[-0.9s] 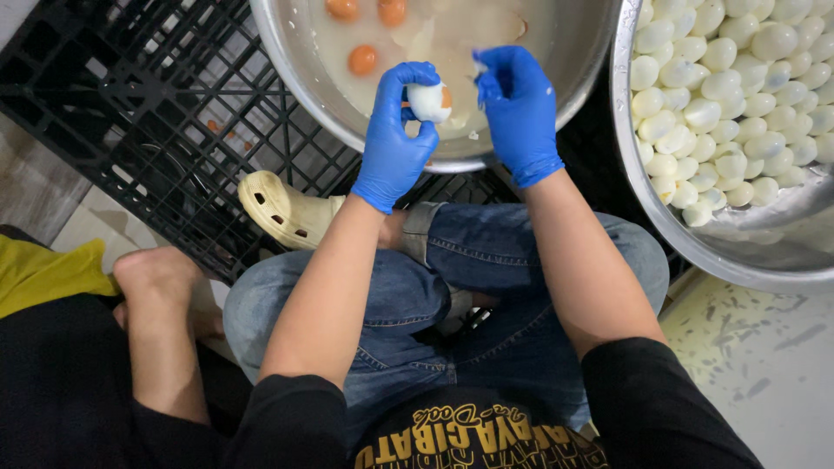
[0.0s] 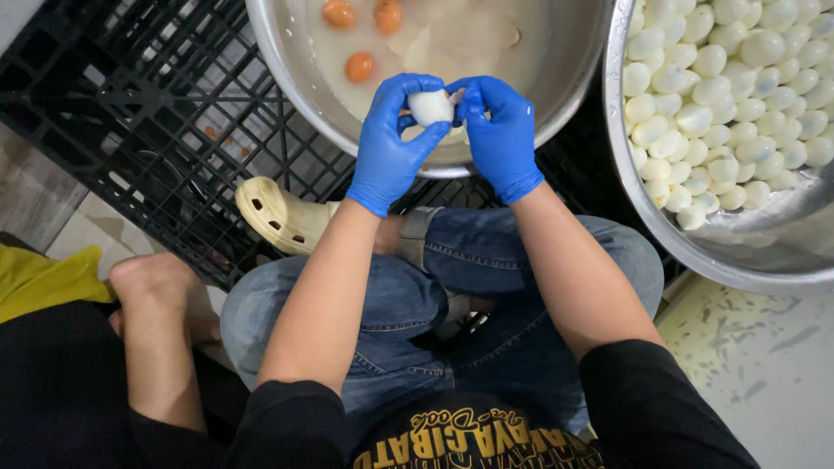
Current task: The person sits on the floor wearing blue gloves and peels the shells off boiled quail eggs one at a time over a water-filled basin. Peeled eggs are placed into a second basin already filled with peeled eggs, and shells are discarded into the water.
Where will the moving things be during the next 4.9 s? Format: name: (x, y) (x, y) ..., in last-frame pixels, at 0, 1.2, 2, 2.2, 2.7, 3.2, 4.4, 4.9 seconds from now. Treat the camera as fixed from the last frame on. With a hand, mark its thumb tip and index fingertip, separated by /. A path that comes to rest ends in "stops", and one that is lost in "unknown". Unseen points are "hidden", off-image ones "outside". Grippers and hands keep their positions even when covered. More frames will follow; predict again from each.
white boiled egg: (430, 107) (425, 105) (431, 109) (439, 122) (428, 108) (429, 107) (476, 98) (468, 98)
left hand: (447, 127)/(432, 86) (398, 90)/(440, 93) (410, 97)/(440, 104) (417, 99)/(450, 120) (408, 97)/(433, 103) (411, 98)/(433, 102) (433, 112)/(414, 93) (418, 102)/(405, 93)
right hand: (466, 85)/(456, 93) (470, 90)/(458, 61) (453, 104)/(456, 101) (478, 85)/(482, 84) (454, 108)/(452, 100) (497, 88)/(500, 46) (470, 67)/(469, 66) (467, 91)/(460, 85)

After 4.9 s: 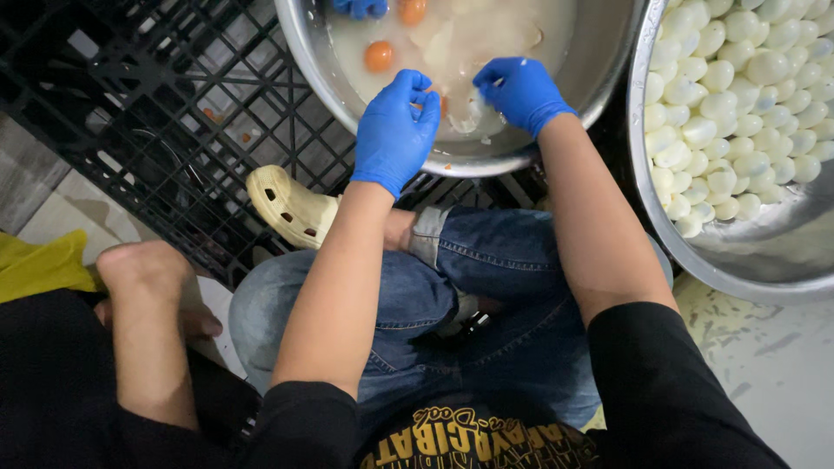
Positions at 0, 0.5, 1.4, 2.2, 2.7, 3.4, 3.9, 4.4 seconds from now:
white boiled egg: (482, 96) (475, 96) (454, 80) (537, 40) (464, 88) hidden hidden hidden
brown unpeeled egg: (439, 107) (439, 107) (439, 107) (439, 107) (439, 107) (439, 107) (433, 119) (459, 131)
left hand: (437, 96)/(423, 86) (439, 104)/(430, 94) (439, 95)/(449, 57) (443, 96)/(432, 70) (457, 103)/(454, 87) (403, 78)/(404, 50) (424, 83)/(426, 74) (430, 89)/(425, 75)
right hand: (481, 89)/(473, 82) (472, 108)/(469, 84) (459, 111)/(452, 16) outside/(507, 22) (475, 44)/(420, 59) (732, 24)/outside (420, 135)/(416, 111) (448, 143)/(446, 130)

